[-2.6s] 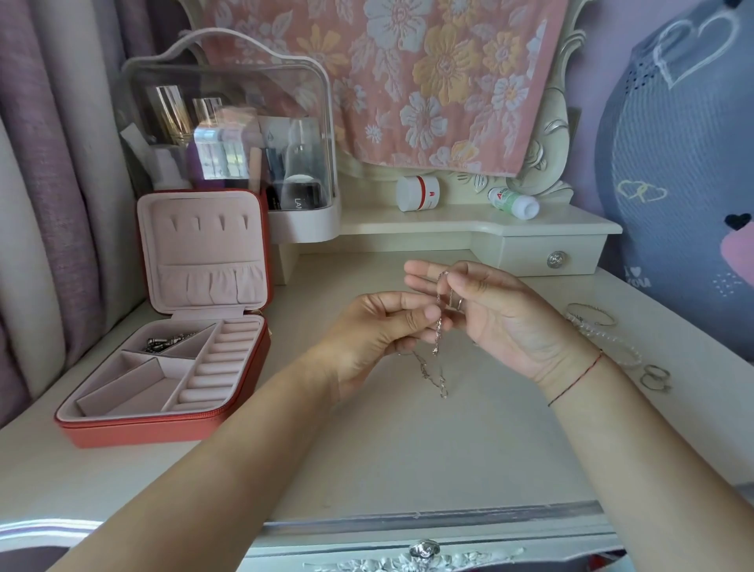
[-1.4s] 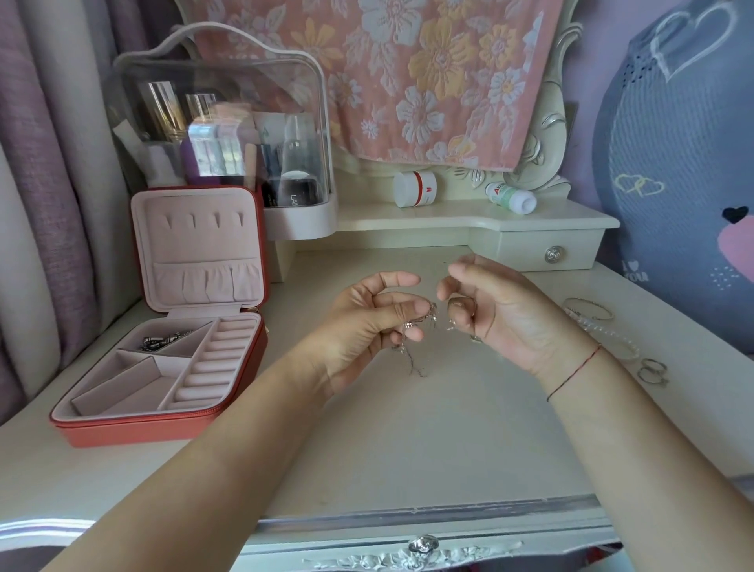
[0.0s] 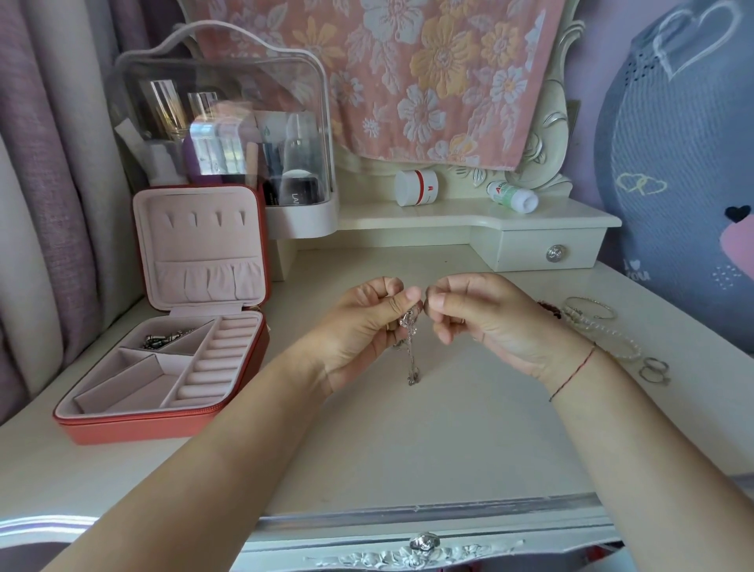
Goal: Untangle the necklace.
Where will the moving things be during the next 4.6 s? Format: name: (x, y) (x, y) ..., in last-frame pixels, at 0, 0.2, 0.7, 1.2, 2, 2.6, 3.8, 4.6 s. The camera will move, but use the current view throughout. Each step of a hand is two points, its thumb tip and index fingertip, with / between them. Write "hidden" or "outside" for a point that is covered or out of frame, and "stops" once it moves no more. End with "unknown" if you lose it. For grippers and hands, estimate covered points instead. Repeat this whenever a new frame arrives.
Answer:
tangled silver necklace chains: (411, 322) (413, 322) (416, 331) (428, 310) (446, 316) (430, 335) (409, 336) (410, 326)
left hand: (419, 295)/(397, 298) (418, 293)/(400, 292) (427, 293)/(409, 297) (412, 289)/(426, 297) (419, 312)/(415, 322) (431, 320)/(423, 328) (425, 312)/(422, 306) (415, 311)/(416, 316)
right hand: (428, 301)/(435, 316) (415, 303)/(428, 307) (433, 303)/(430, 311) (509, 229)/(481, 221) (536, 224)/(498, 200) (526, 229)/(496, 198) (418, 324)/(419, 251) (440, 312)/(424, 268)

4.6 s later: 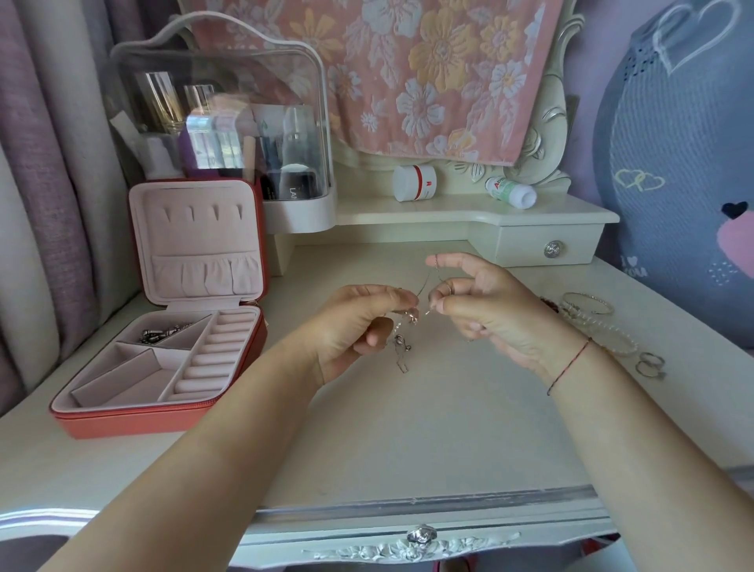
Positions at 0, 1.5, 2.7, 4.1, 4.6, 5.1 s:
tangled silver necklace chains: (408, 321) (404, 318) (432, 303) (384, 296) (378, 310) (401, 306)
left hand: (413, 305)/(414, 310) (420, 298)/(416, 302) (424, 318)/(426, 314) (382, 256)/(384, 257) (398, 251)/(401, 254) (400, 259)/(423, 269)
right hand: (438, 307)/(422, 263) (426, 280)/(427, 290) (509, 221)/(494, 232) (496, 231)/(482, 232) (421, 296)/(439, 296) (435, 262)/(436, 271)

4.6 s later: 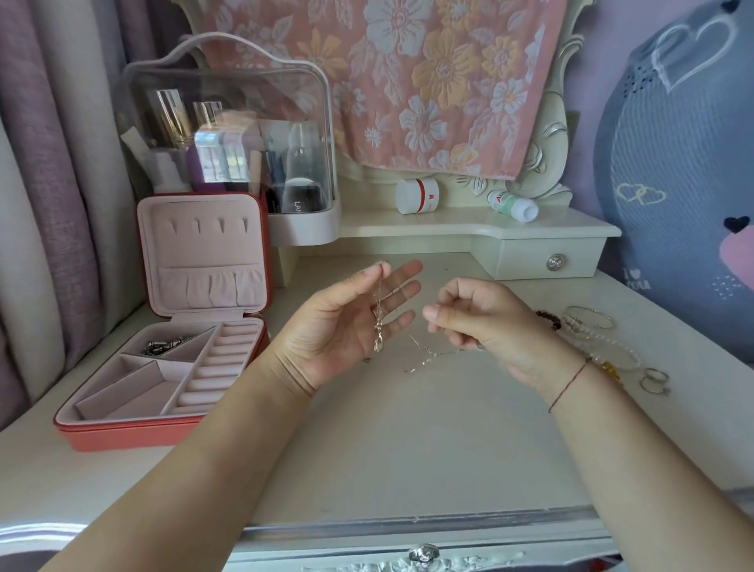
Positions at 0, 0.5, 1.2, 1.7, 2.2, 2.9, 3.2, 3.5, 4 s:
tangled silver necklace chains: (381, 324) (403, 320) (400, 280) (405, 295) (418, 312) (427, 325) (414, 322) (413, 314) (415, 301)
left hand: (401, 268)/(404, 270) (403, 274)/(425, 284) (372, 261)/(374, 285) (384, 273)/(368, 285) (407, 291)/(411, 282) (416, 306)/(423, 307) (403, 299)/(400, 293) (401, 294)/(401, 271) (373, 257)/(385, 264)
right hand: (424, 310)/(441, 310) (437, 278)/(439, 287) (489, 248)/(472, 257) (488, 249)/(479, 258) (492, 246)/(484, 255) (494, 246)/(485, 255) (483, 251)/(475, 263) (488, 250)/(479, 260) (491, 248)/(484, 259)

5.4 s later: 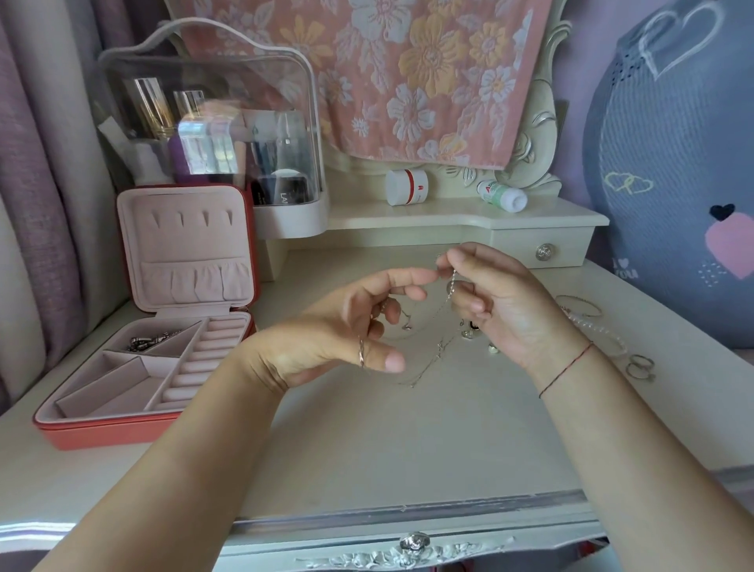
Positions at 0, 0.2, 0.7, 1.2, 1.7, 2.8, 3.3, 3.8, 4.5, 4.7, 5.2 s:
tangled silver necklace chains: (445, 324) (442, 334) (446, 353) (442, 356) (436, 345) (410, 359) (426, 350) (433, 344) (423, 334) (415, 338) (378, 319)
left hand: (398, 375)/(439, 281) (395, 390)/(452, 293) (394, 385)/(441, 320) (411, 294)/(411, 301) (347, 270)/(333, 292) (402, 281)/(407, 300) (407, 281)/(412, 311) (436, 339)/(439, 332) (407, 300)/(410, 304) (390, 271)/(391, 280) (363, 236)/(383, 221)
right hand: (451, 256)/(443, 265) (450, 257)/(442, 264) (448, 257)/(438, 263) (434, 272)/(425, 277) (465, 247)/(448, 238) (404, 317)/(393, 319) (447, 256)/(420, 256) (469, 236)/(430, 233) (480, 234)/(446, 230) (480, 236)/(447, 233) (448, 272)/(415, 261)

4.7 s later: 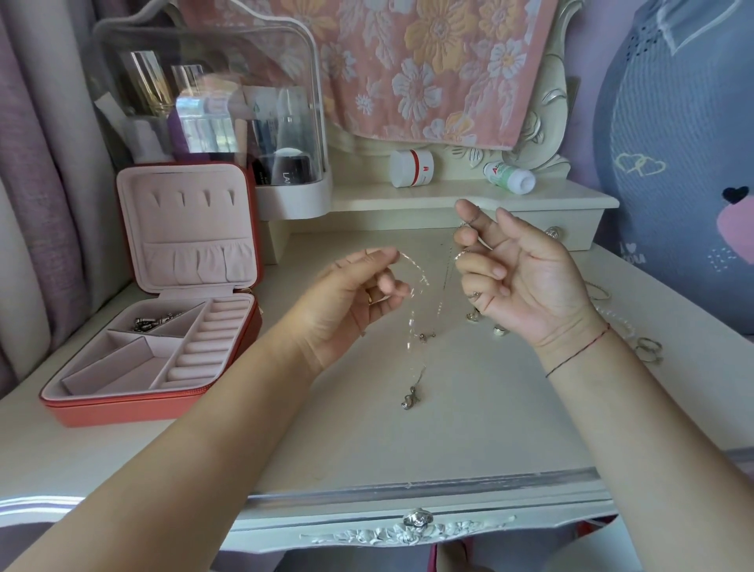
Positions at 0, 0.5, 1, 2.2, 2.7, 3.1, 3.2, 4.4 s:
tangled silver necklace chains: (421, 318) (384, 299) (384, 301) (406, 285) (415, 280) (420, 277) (418, 278) (406, 280)
left hand: (396, 251)/(397, 259) (368, 214)/(389, 199) (411, 202)/(445, 185) (400, 152)/(417, 125) (391, 162)/(409, 131) (400, 180)/(416, 143) (402, 184)/(418, 145) (399, 258)/(399, 149)
right hand: (489, 215)/(455, 211) (456, 251)/(421, 241) (421, 305)/(412, 306) (408, 282)/(404, 299) (437, 275)/(433, 298) (442, 275)/(444, 296) (436, 279)/(442, 292) (446, 268)/(449, 303)

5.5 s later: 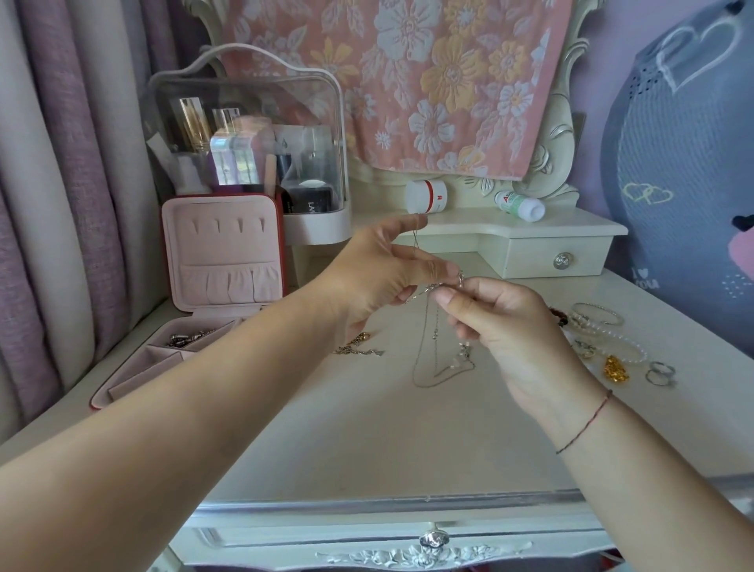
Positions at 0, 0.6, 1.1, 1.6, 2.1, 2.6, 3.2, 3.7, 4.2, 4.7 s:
tangled silver necklace chains: (432, 313) (446, 306) (442, 305) (430, 300) (436, 293) (427, 309) (437, 311) (437, 311) (437, 318) (439, 326)
left hand: (454, 272)/(430, 221) (445, 303)/(419, 201) (434, 283)/(426, 201) (422, 269)/(418, 207) (434, 267)/(429, 209) (428, 264)/(432, 218) (432, 258)/(438, 222) (427, 269)/(423, 214) (437, 284)/(424, 218) (439, 283)/(438, 287)
right hand: (435, 291)/(437, 303) (462, 298)/(463, 306) (445, 298)/(442, 314) (425, 323)/(446, 303) (506, 255)/(428, 287) (482, 290)/(466, 278) (434, 292)/(434, 298) (468, 277)/(467, 284) (441, 286)/(441, 284) (444, 289)/(451, 288)

